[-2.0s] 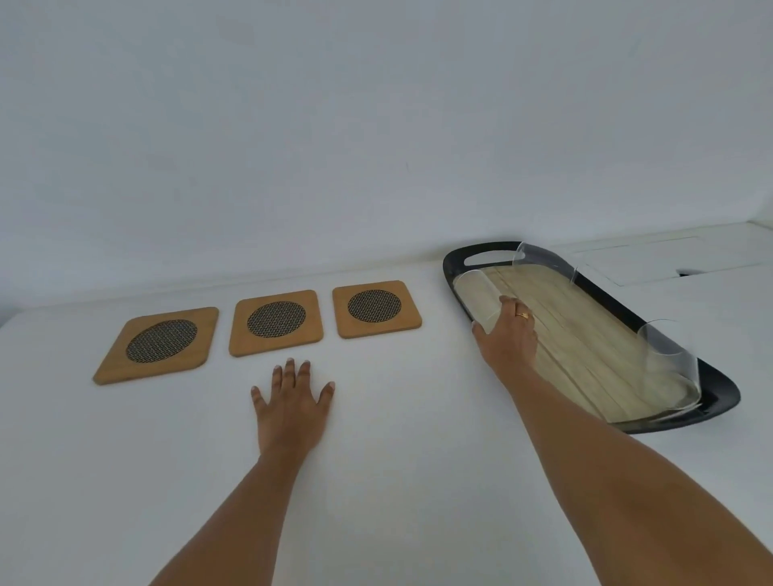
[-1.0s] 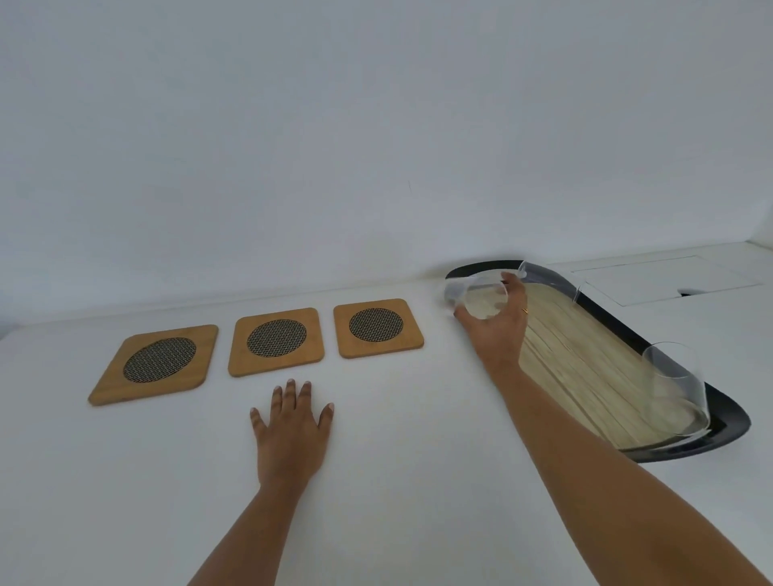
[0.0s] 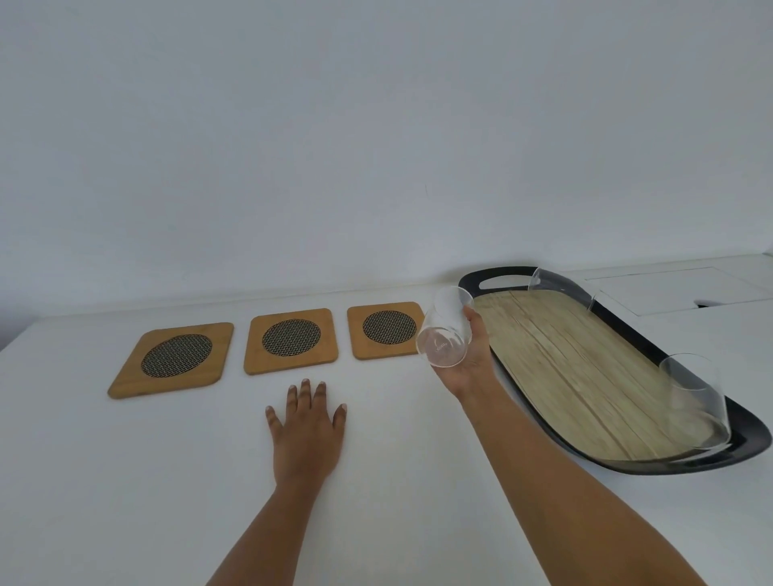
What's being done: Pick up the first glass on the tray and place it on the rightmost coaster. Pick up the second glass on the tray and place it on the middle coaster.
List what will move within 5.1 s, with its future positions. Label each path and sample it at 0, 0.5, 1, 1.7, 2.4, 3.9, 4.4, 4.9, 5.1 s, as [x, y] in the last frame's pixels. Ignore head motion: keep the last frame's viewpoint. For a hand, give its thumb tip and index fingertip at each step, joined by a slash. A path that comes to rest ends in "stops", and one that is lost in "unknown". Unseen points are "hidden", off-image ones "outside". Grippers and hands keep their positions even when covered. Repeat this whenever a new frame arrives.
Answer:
clear drinking glass: [444, 326] [414, 309] [405, 302] [392, 302] stops
left hand: [340, 402]/[318, 376] [340, 402]/[319, 376] [340, 402]/[319, 377] [341, 402]/[319, 375] [340, 402]/[319, 376] [458, 382]/[437, 353] stops
right hand: [459, 300]/[435, 305] [411, 297]/[408, 308] [392, 286]/[421, 276] [374, 292]/[390, 259] [376, 292]/[391, 256] [539, 315]/[566, 285] [546, 315]/[571, 282] [545, 303]/[559, 284] [520, 306]/[550, 271]

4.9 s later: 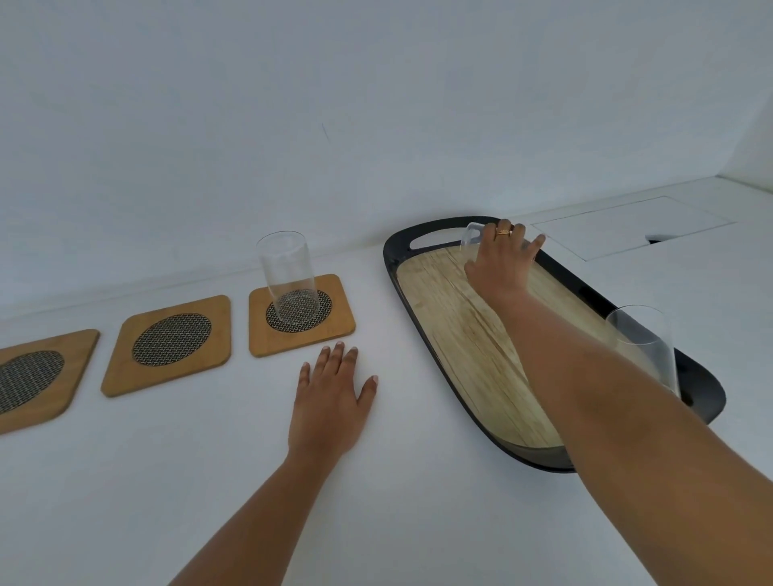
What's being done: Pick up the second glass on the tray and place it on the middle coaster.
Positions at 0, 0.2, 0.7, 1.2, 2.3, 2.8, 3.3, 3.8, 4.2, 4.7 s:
clear drinking glass: [498, 243] [496, 247] [491, 255] [474, 272] [452, 302] [336, 333] [213, 357] [199, 338] [134, 330] [114, 317]
left hand: [372, 373]/[351, 339] [371, 372]/[351, 339] [371, 372]/[351, 338] [369, 373]/[350, 341] [303, 484]/[310, 413] [198, 499]/[204, 450] [37, 521]/[44, 475] [28, 486]/[30, 449] stops
right hand: [479, 261]/[495, 235] [451, 267]/[484, 221] [452, 256]/[482, 225] [448, 295]/[468, 253] [435, 277]/[447, 305] [309, 329]/[342, 329] [205, 338]/[247, 318] [219, 293]/[206, 304] [104, 309]/[123, 312] [88, 327]/[162, 291]

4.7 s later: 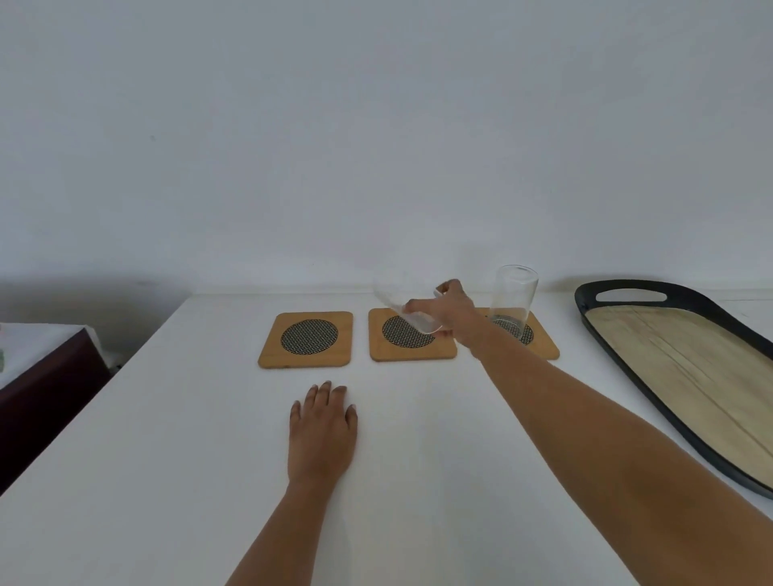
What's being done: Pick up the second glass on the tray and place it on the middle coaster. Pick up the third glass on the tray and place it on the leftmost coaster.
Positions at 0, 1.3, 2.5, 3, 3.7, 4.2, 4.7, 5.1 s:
clear drinking glass: outside outside outside outside outside outside outside [760, 416]
left hand: [349, 403]/[341, 381] [350, 402]/[341, 380] [431, 423]/[409, 394] [564, 427]/[543, 389] [549, 436]/[533, 400] stops
right hand: [403, 306]/[435, 293] [397, 290]/[407, 265] [503, 412]/[509, 386] [748, 423]/outside outside outside [733, 417]/[759, 365] [731, 425]/[739, 376]

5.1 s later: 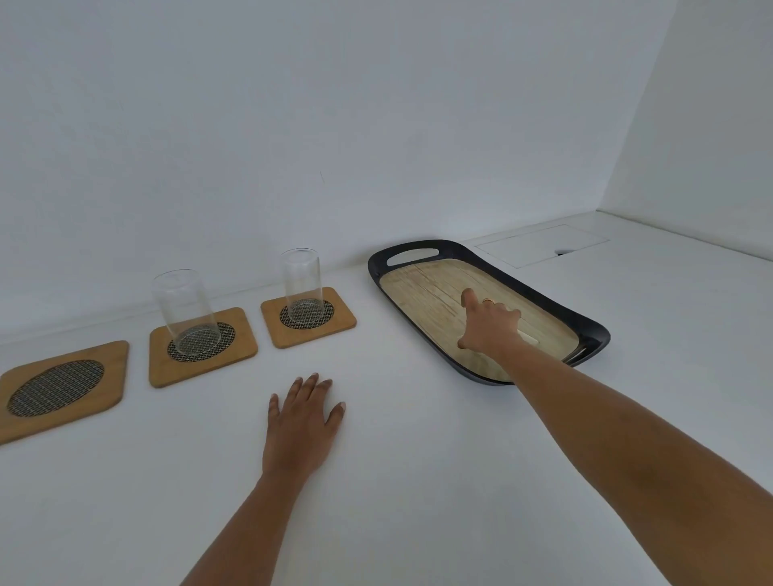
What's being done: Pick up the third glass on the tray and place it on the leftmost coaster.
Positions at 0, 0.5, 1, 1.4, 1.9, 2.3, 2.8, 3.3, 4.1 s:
clear drinking glass: [493, 326] [467, 296] [418, 283] [379, 311] [322, 321] [274, 343] [165, 355] [65, 359] [26, 357]
left hand: [339, 398]/[328, 371] [334, 401]/[324, 375] [301, 421]/[291, 393] [253, 444]/[244, 413] [226, 454]/[219, 425] [134, 473]/[114, 446] [22, 498]/outside [24, 495]/outside [27, 493]/outside
right hand: [469, 340]/[470, 302] [447, 317]/[455, 276] [412, 265]/[456, 269] [400, 295]/[382, 324] [298, 336]/[307, 327] [258, 312]/[257, 319] [136, 371]/[165, 321] [34, 360]/[64, 292] outside/[5, 304]

